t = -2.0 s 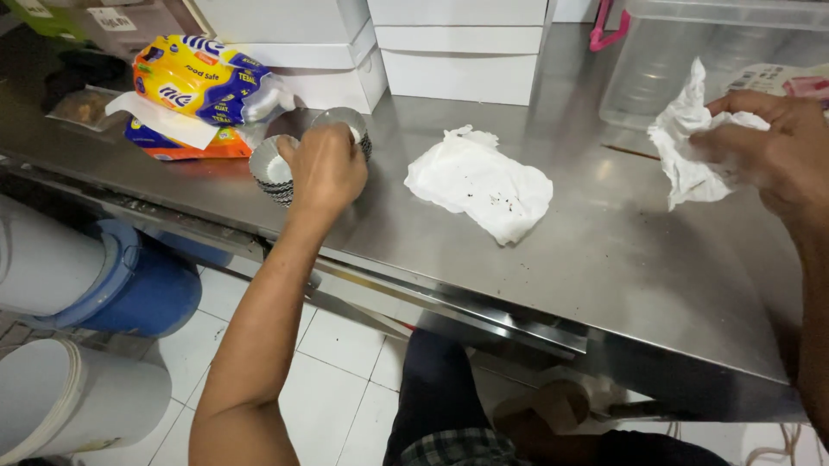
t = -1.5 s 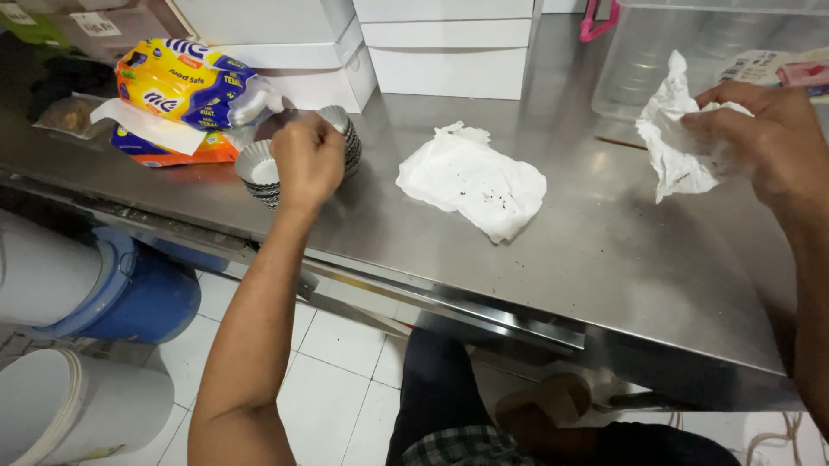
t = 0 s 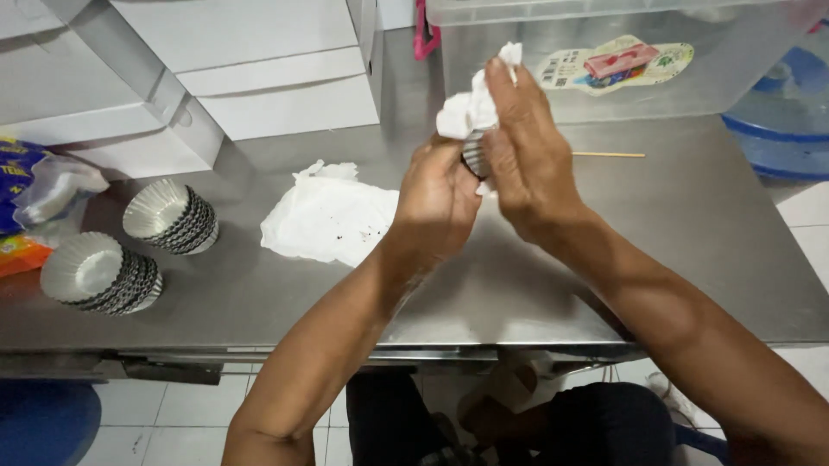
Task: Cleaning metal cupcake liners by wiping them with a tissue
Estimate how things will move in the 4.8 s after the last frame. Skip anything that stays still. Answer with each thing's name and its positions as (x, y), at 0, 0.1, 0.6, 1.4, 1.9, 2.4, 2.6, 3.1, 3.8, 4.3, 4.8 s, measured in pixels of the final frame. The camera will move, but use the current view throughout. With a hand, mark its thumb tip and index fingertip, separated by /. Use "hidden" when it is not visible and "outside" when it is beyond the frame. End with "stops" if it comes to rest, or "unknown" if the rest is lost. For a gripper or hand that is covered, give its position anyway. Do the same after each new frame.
fluted metal cupcake liner: (475, 154) (495, 157) (480, 169) (446, 168) (471, 171) (454, 162) (479, 186) (467, 154) (460, 144) (485, 168) (477, 173)
crumpled white tissue: (471, 107) (483, 98) (566, 104) (479, 172) (540, 133) (492, 162) (511, 150) (487, 165) (490, 166) (536, 153) (489, 142)
left hand: (483, 158)/(505, 111) (485, 120)/(515, 104) (437, 95)/(444, 142) (391, 102)/(424, 169) (388, 110)/(432, 150) (411, 98)/(435, 170) (438, 108)/(450, 180) (444, 105)/(446, 149) (429, 96)/(448, 149) (455, 104)/(467, 155) (477, 126)/(488, 157)
right hand: (494, 131)/(495, 65) (507, 112)/(489, 81) (588, 68)/(547, 81) (482, 170)/(477, 172) (536, 141)/(550, 174) (490, 163)/(502, 171) (514, 155)/(528, 181) (487, 157)/(485, 163) (486, 166)/(482, 125) (540, 121)/(526, 130) (499, 148)/(487, 145)

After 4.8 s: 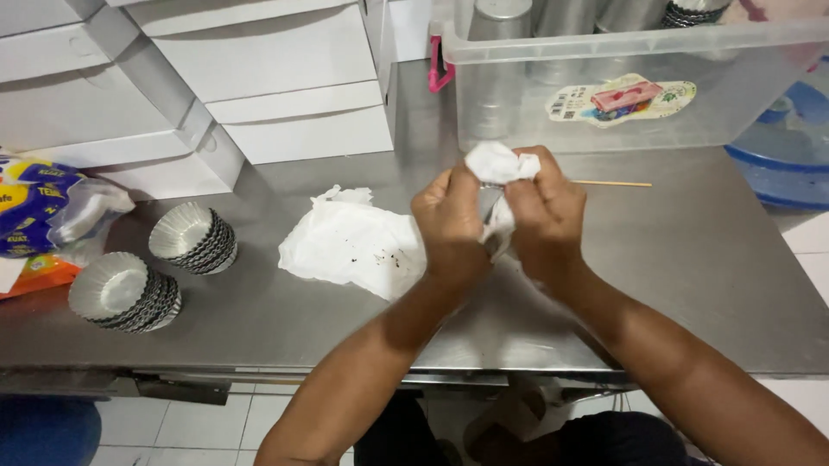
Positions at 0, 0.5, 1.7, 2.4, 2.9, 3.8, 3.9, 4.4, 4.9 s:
fluted metal cupcake liner: (488, 202) (488, 201) (483, 197) (529, 197) (513, 214) (496, 196) (496, 180) (501, 174) (534, 261)
crumpled white tissue: (500, 172) (498, 183) (495, 171) (567, 165) (550, 177) (529, 175) (541, 132) (573, 154) (589, 216)
left hand: (489, 158)/(500, 187) (489, 165)/(499, 191) (471, 158)/(484, 160) (509, 168)/(503, 178) (514, 163)/(513, 180) (487, 158)/(502, 150) (466, 153)/(472, 138) (477, 158)/(474, 156) (517, 250)/(516, 215)
right hand: (510, 178)/(498, 175) (497, 172)/(493, 179) (505, 172)/(497, 151) (557, 130)/(547, 133) (534, 134)/(544, 163) (546, 144)/(529, 138) (556, 131)/(543, 124) (581, 125)/(594, 122) (574, 241)/(576, 217)

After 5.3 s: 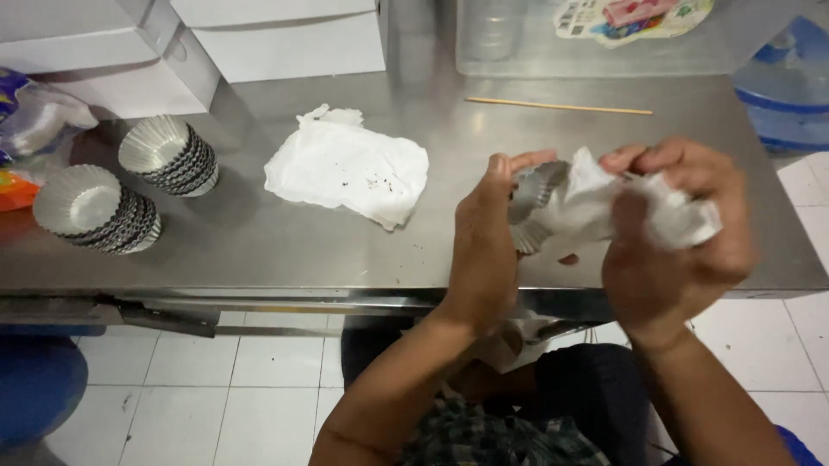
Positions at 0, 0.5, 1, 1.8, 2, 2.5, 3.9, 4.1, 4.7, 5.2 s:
fluted metal cupcake liner: (535, 202) (525, 157) (502, 127) (505, 115) (504, 120) (518, 136) (527, 128) (535, 148) (531, 129) (546, 129)
crumpled white tissue: (615, 207) (607, 99) (485, 130) (504, 128) (490, 143) (577, 121) (621, 68) (549, 109) (642, 29) (626, 35)
left hand: (496, 159)/(559, 157) (519, 94)/(550, 155) (481, 79)/(491, 109) (484, 78)/(491, 112) (473, 88)/(498, 96) (492, 67)/(520, 115) (498, 75)/(546, 126) (502, 73)/(550, 140) (512, 64)/(537, 139) (513, 64)/(570, 121)
right hand: (631, 169)/(654, 183) (632, 99)/(617, 97) (516, 226)/(483, 166) (533, 157)/(507, 142) (511, 197)/(489, 177) (670, 116)/(586, 130) (625, 92)/(630, 54) (542, 129)/(529, 105) (631, 34)/(631, 56) (615, 60)/(631, 86)

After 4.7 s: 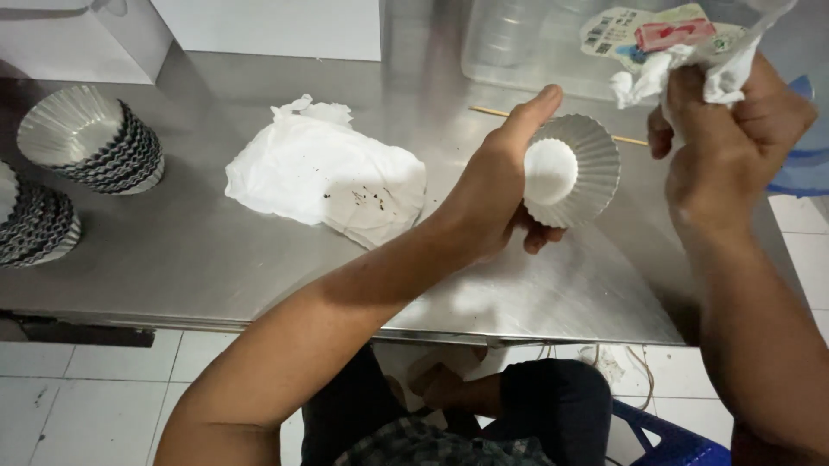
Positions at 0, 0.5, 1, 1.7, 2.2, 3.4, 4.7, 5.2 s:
fluted metal cupcake liner: (569, 171) (581, 169) (579, 171) (572, 161) (558, 148) (542, 149) hidden hidden
crumpled white tissue: (693, 67) (666, 71) (648, 82) (653, 82) (656, 163) (749, 119) (638, 155) (638, 155)
left hand: (558, 92)/(573, 182) (555, 90)/(606, 163) (543, 72)/(618, 192) (545, 110)/(597, 105) (541, 81)/(573, 126) (516, 89)/(534, 96) (733, 453)/(729, 329) unknown
right hand: (680, 71)/(675, 95) (657, 97)/(672, 130) (644, 91)/(660, 126) (644, 93)/(660, 126) (658, 224)/(681, 138) (706, 161)/(716, 122) (624, 103)/(624, 80) (575, 145)/(563, 128)

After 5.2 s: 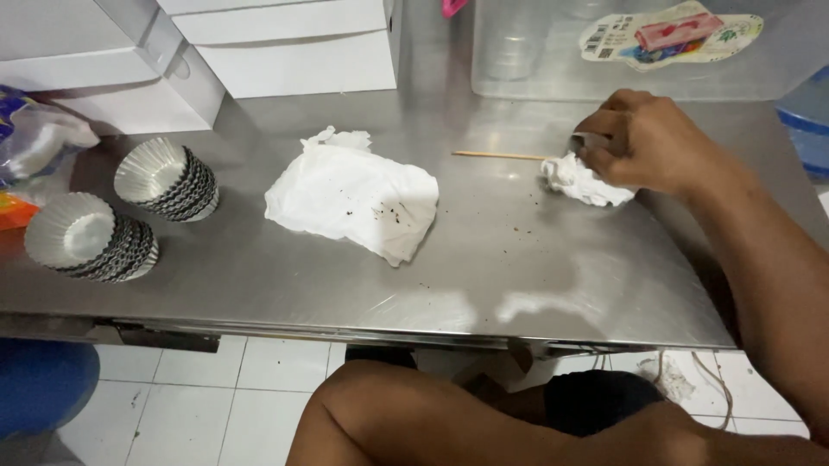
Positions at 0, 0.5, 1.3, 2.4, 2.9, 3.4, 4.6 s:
fluted metal cupcake liner: hidden hidden (457, 116) (461, 123) (463, 126) (459, 123) (489, 142)
crumpled white tissue: (583, 180) (583, 180) (583, 180) (583, 180) (583, 180) (583, 180) (591, 120)
thin wooden skewer: (531, 157) (537, 157) (514, 130) (608, 167) (605, 167) (609, 159) hidden
right hand: (591, 154)/(579, 137) (570, 171)/(568, 161) (537, 168)/(554, 148) (569, 161)/(550, 141) (566, 158)/(543, 139) (563, 151)/(548, 149) (615, 84)/(616, 85)

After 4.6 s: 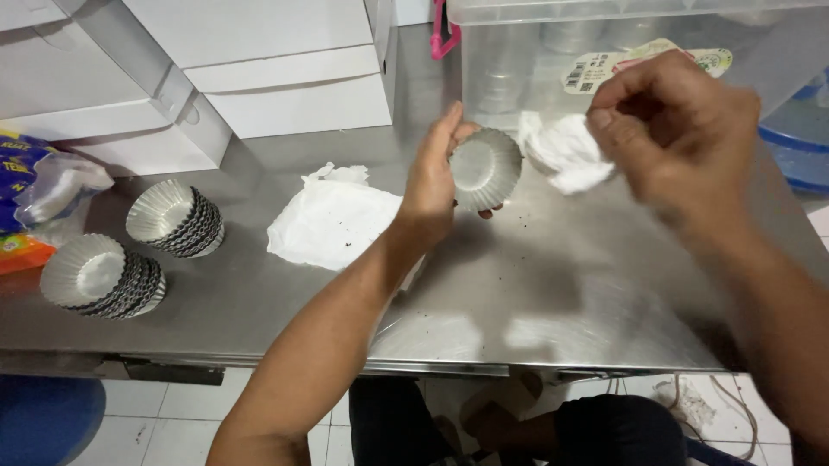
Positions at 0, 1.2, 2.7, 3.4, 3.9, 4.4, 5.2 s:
fluted metal cupcake liner: (486, 168) (455, 184) (503, 168) (529, 181) (518, 201) (503, 194) (587, 195)
crumpled white tissue: (567, 151) (516, 166) (614, 175) (668, 88) (556, 171) (546, 191) (642, 125)
left hand: (450, 115)/(466, 106) (458, 119)/(473, 136) (540, 209)/(532, 179) (535, 218)/(528, 206) (525, 226)/(522, 221) (519, 208)/(517, 209) (579, 213)/(586, 198)
right hand: (599, 112)/(600, 113) (482, 216)/(472, 204) (578, 171)/(565, 142) (648, 94)/(675, 72) (543, 169)/(553, 166) (533, 202)/(547, 193) (626, 120)/(647, 118)

